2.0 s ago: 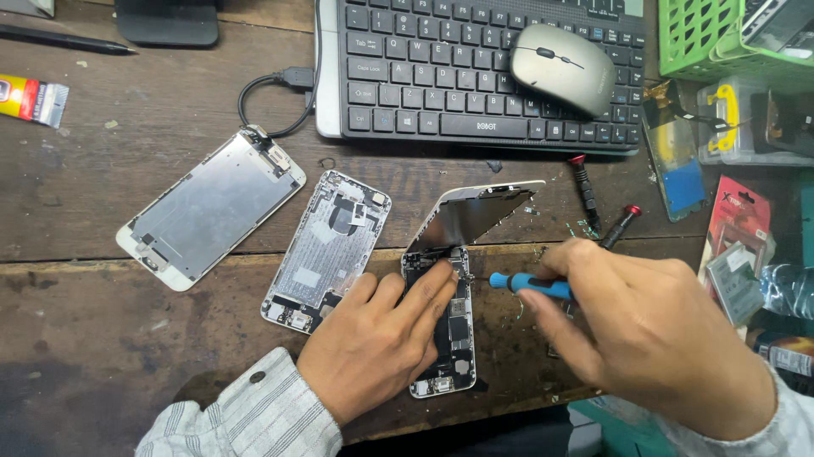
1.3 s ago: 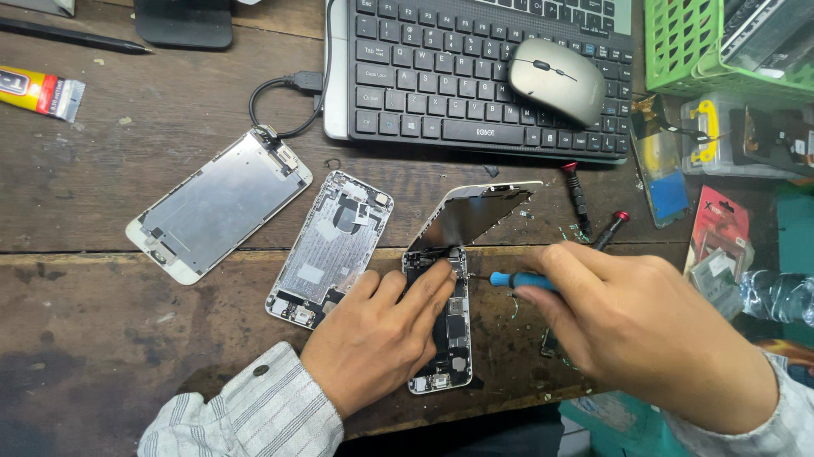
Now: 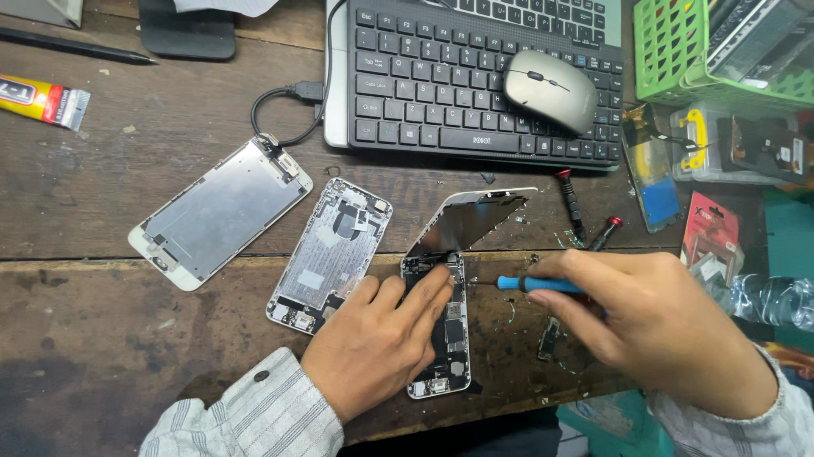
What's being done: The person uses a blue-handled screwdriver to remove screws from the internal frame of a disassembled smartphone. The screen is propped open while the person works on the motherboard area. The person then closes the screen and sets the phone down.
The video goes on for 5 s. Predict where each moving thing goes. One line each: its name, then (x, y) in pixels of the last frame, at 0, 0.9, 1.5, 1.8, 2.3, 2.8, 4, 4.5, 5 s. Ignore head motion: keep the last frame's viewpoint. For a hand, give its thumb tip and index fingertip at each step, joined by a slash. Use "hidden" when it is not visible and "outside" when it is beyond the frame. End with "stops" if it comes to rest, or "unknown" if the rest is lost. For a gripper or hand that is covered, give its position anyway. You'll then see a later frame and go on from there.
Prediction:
blue-handled screwdriver: (539, 284) (621, 296) (645, 256) (656, 254) (629, 257) (603, 260) (599, 238) (585, 280) (552, 291)
small metal bracket: hidden (526, 220) (526, 220) (526, 220) (526, 220) (526, 220) (531, 217) (509, 263) (477, 274)
right hand: (539, 303)/(539, 273) (604, 290)/(595, 260) (542, 248)/(554, 244) (528, 233)/(552, 227) (546, 255)/(536, 213) (540, 260)/(514, 218) (559, 238)/(556, 222) (555, 279)/(544, 270) (517, 288)/(510, 278)

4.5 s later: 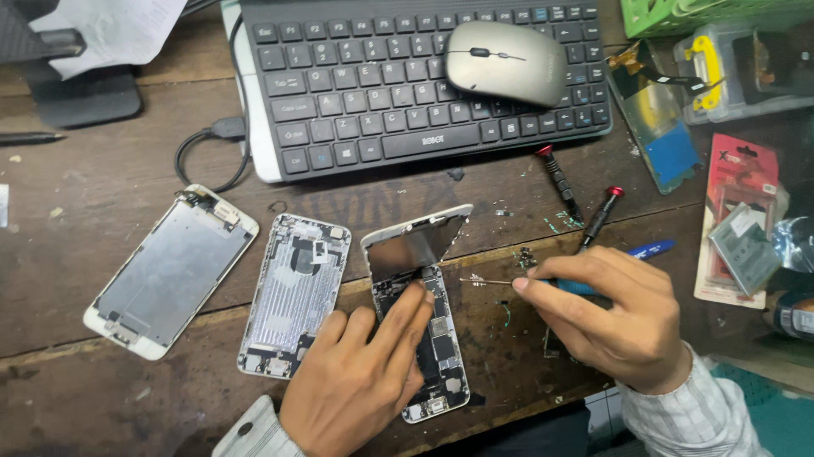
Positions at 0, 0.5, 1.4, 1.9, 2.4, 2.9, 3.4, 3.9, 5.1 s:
blue-handled screwdriver: (566, 287) (533, 301) (535, 307) (528, 307) (526, 307) (534, 308) (530, 310) (530, 312) (532, 318)
small metal bracket: (477, 279) (447, 293) (453, 299) (448, 298) (447, 300) (453, 298) (463, 293) (448, 296) (447, 297)
right hand: (534, 289)/(518, 282) (496, 300)/(484, 292) (502, 311)/(489, 299) (502, 310)/(481, 296) (497, 311)/(481, 299) (532, 312)/(499, 296) (545, 322)/(533, 300) (536, 328)/(511, 307) (530, 333)/(507, 317)

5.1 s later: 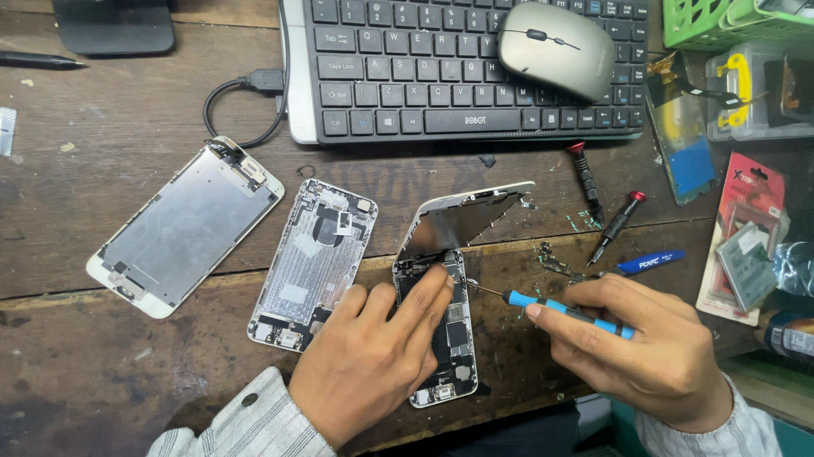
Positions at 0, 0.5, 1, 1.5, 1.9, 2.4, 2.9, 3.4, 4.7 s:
blue-handled screwdriver: (557, 311) (548, 311) (482, 287) (518, 287) (515, 287) (502, 296) (618, 257) (522, 257) (512, 273)
small metal bracket: (472, 283) (471, 286) hidden hidden hidden hidden hidden (457, 296) (449, 317)
left hand: (433, 341)/(448, 283) (431, 342)/(448, 284) (432, 343)/(447, 283) (432, 346)/(446, 286) (430, 343)/(445, 285) (432, 346)/(446, 285) (433, 344)/(448, 285) (440, 337)/(448, 290) (420, 289)/(379, 253)
right hand: (553, 326)/(533, 308) (545, 333)/(524, 307) (525, 316)/(533, 314) (532, 309)/(575, 303) (519, 302)/(565, 305) (533, 314)/(505, 282) (648, 291)/(632, 239) (479, 230)/(487, 194) (480, 240)/(487, 229)

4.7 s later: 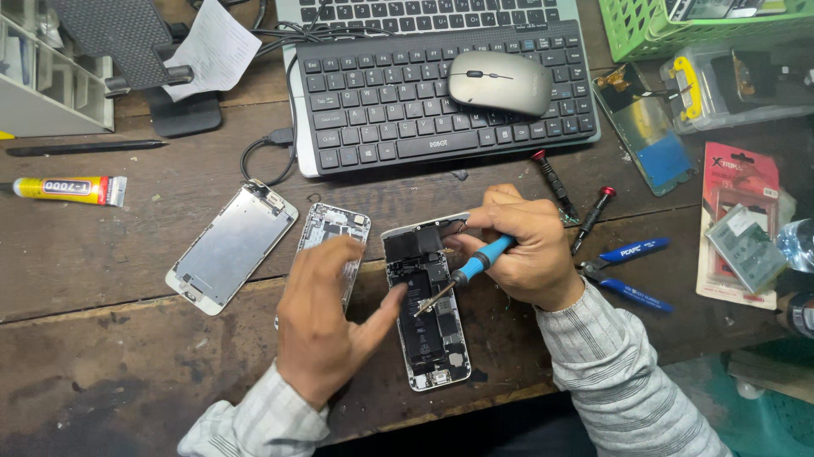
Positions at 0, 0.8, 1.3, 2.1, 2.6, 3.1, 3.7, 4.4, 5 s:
blue-handled screwdriver: (476, 264) (479, 343) (459, 284) (457, 280) (459, 278) (457, 278) (447, 329) (449, 325) (443, 330)
small metal bracket: (426, 305) (430, 355) hidden hidden hidden hidden (404, 361) (407, 362) (402, 356)
left hand: (398, 281)/(359, 252) (387, 265)/(369, 274) (389, 271)/(374, 269) (386, 273)/(374, 266) (386, 274)/(372, 271) (388, 274)/(370, 278) (386, 268)/(372, 276) (387, 271)/(367, 283) (390, 274)/(366, 285)
right hand: (446, 239)/(450, 230) (465, 300)/(470, 283) (433, 284)/(450, 281) (434, 282)/(450, 282) (432, 281)/(455, 293) (431, 282)/(453, 285) (440, 310)/(432, 272) (439, 311)/(421, 279) (436, 321)/(423, 276)

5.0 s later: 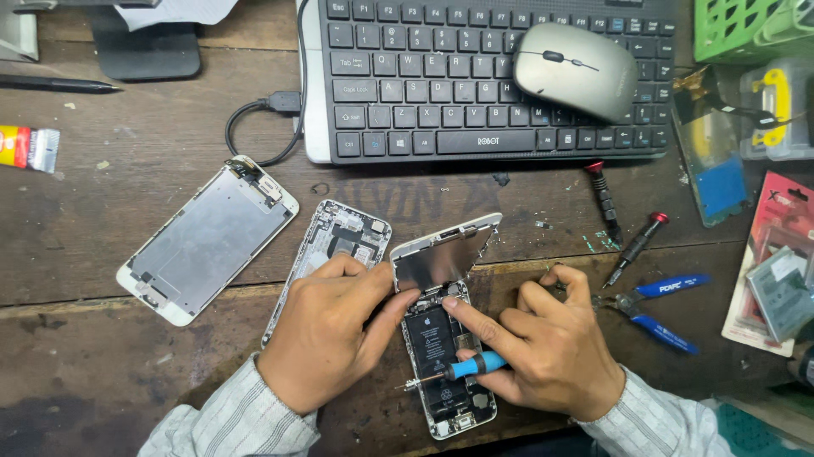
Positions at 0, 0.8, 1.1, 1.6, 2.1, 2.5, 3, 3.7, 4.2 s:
blue-handled screwdriver: (468, 367) (691, 309) (762, 283) (639, 234) (585, 284) (546, 270) (551, 267) (552, 291) (551, 287)
small metal bracket: (412, 383) (557, 302) (617, 269) (545, 223) stops
right hand: (459, 352)/(450, 299) (689, 311)/(713, 300) (807, 301)/(800, 276) (666, 229)/(665, 225) (596, 274)/(550, 238) (547, 271)/(500, 232) (556, 261)/(509, 224) (564, 277)/(513, 242) (556, 276)/(513, 236)

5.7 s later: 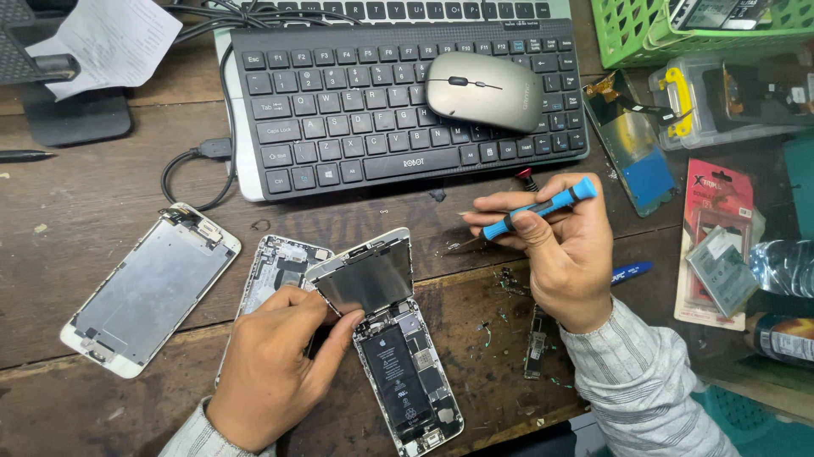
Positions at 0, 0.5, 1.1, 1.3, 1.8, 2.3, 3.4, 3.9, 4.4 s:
blue-handled screwdriver: (527, 216) (530, 217) (540, 238) (520, 249) (461, 264) (461, 267) (471, 312) (468, 318) (519, 307)
opened white smartphone with hinged screen and battery: (392, 334) (392, 334) (389, 337) (383, 340) (377, 353) (373, 358) (370, 361) (372, 361) (375, 345)
thin metal connector plate: (453, 245) (456, 249) (472, 278) (444, 293) (379, 310) (377, 316) (367, 328) (368, 330) hidden
left hand: (356, 320)/(329, 334) (355, 319)/(329, 335) (354, 316)/(329, 310) (355, 316)/(327, 276) (366, 330)/(357, 314) (362, 328)/(353, 325) (360, 330)/(352, 332) (360, 330)/(351, 332) (356, 326)/(350, 316)
right hand: (519, 209)/(546, 203) (530, 210)/(551, 203) (572, 219)/(561, 214) (545, 240)/(545, 224) (480, 253)/(484, 240) (479, 262)/(488, 243) (478, 334)/(509, 285) (470, 352)/(508, 292) (503, 317)/(590, 258)

